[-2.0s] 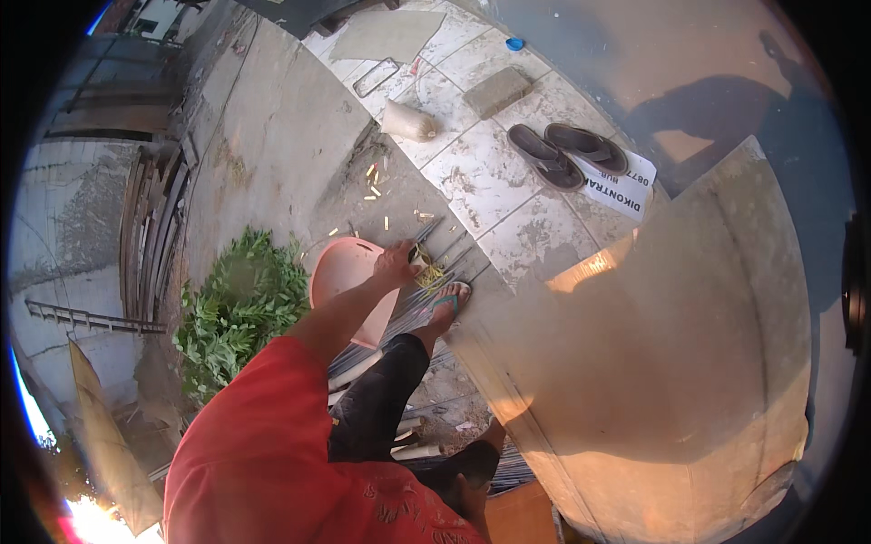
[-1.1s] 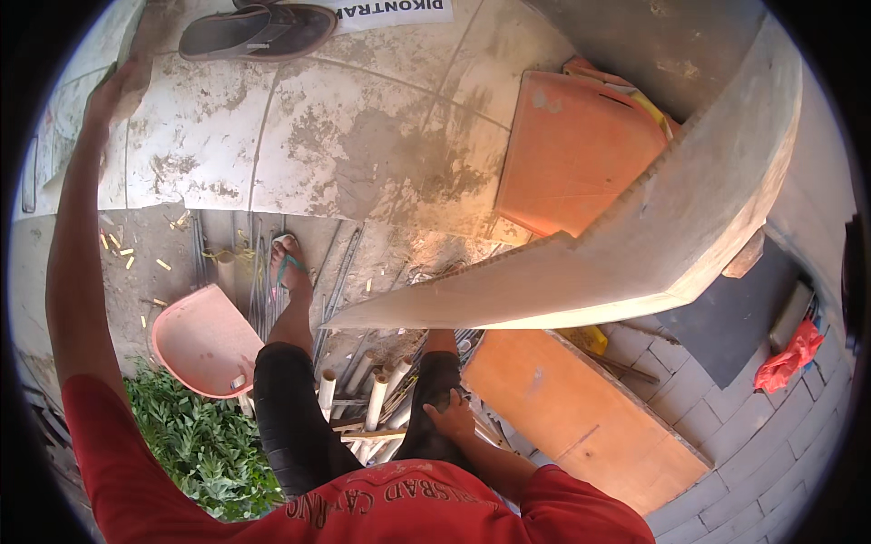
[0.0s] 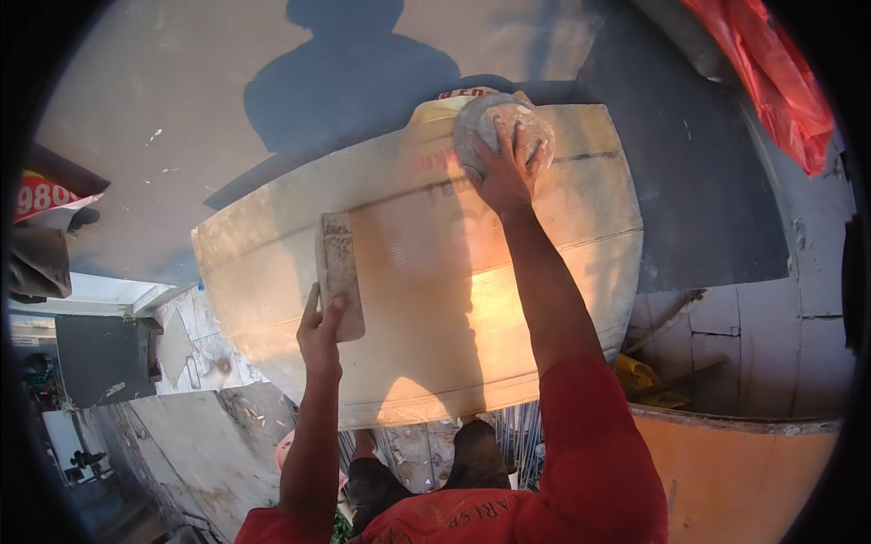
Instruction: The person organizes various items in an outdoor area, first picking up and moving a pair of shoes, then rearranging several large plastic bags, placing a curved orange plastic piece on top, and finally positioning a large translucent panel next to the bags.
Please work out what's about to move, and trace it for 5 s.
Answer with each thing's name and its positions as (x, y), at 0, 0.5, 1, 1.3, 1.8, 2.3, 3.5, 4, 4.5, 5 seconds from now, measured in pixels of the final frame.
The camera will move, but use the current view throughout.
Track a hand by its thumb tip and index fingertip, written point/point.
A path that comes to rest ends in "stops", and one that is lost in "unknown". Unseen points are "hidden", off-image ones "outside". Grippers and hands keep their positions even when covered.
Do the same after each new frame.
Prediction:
gray rectangular brick: (340, 275) (434, 136) (444, 154) stops
salmon-pink plastic chair seat: (287, 453) (287, 453) (287, 453) (287, 453) (287, 453) (287, 453) (289, 465) (203, 387) (201, 350) (238, 335)
left hand: (336, 303)/(321, 288) (469, 165)/(418, 146) (430, 277)/(399, 245) (379, 531)/(388, 529) outside outside (392, 475)/(401, 476) outside (267, 524)/(275, 531) (236, 463)/(232, 454)
right hand: (468, 169)/(474, 132) (485, 167)/(507, 120) (550, 249)/(578, 216) (551, 498)/(562, 490) (514, 482)/(528, 471) (336, 463)/(343, 454) (303, 470)/(301, 468) (214, 412)/(219, 403) (201, 357)/(208, 352) (263, 368)/(277, 366)

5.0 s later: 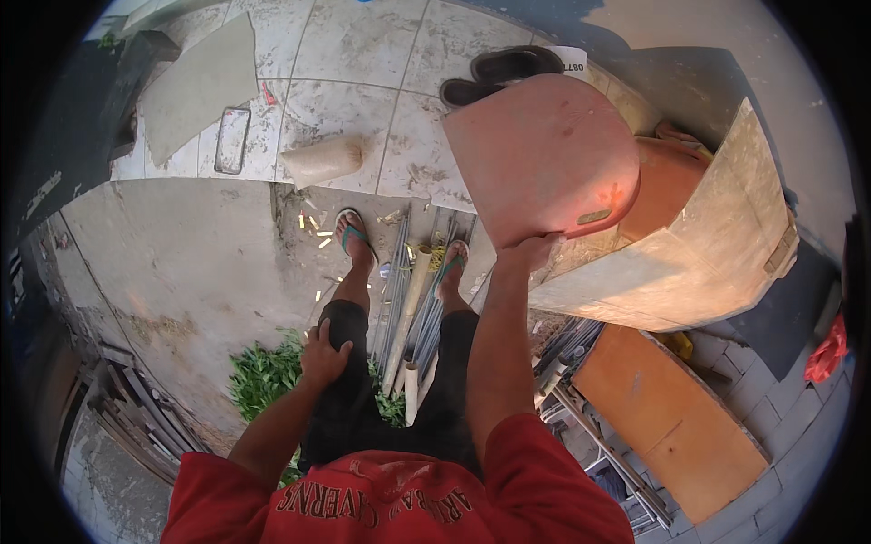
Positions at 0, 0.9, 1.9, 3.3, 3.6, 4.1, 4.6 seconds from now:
salmon-pink plastic chair seat: (544, 156) (638, 147) stops
clear plastic bag of grain: (323, 160) (323, 160) (359, 170) hidden hidden hidden hidden
left hand: (347, 345)/(324, 322) (354, 337)/(331, 313) (375, 353)/(352, 339) unknown
right hand: (566, 233)/(546, 223) (557, 166)/(569, 174) (371, 190)/(387, 158) unknown

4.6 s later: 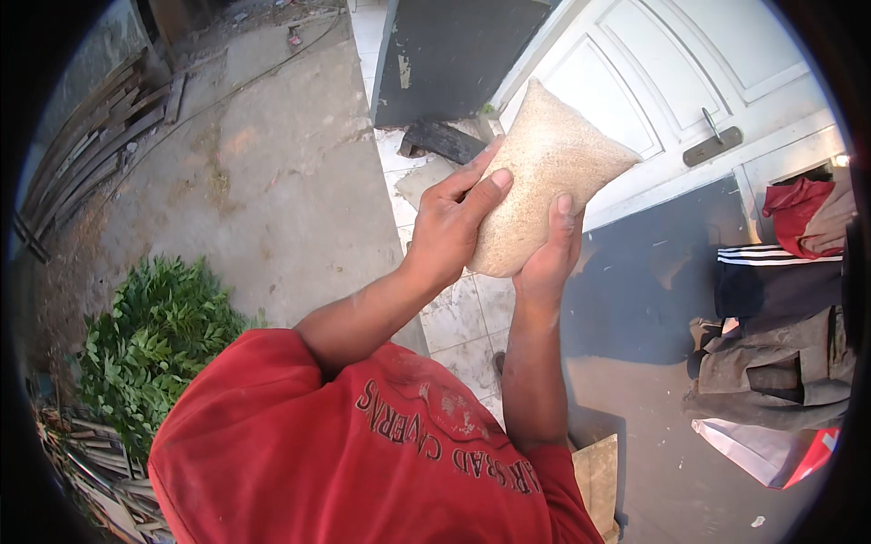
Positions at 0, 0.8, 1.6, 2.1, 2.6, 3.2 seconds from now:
clear plastic bag of grain: (547, 177) (512, 188) (538, 224) (526, 225) (508, 228) (435, 222)
left hand: (505, 172)/(509, 153) (467, 180)/(488, 156) (517, 276)/(516, 220) (501, 260)/(497, 234) (483, 239)/(480, 215) (420, 209)/(448, 217)

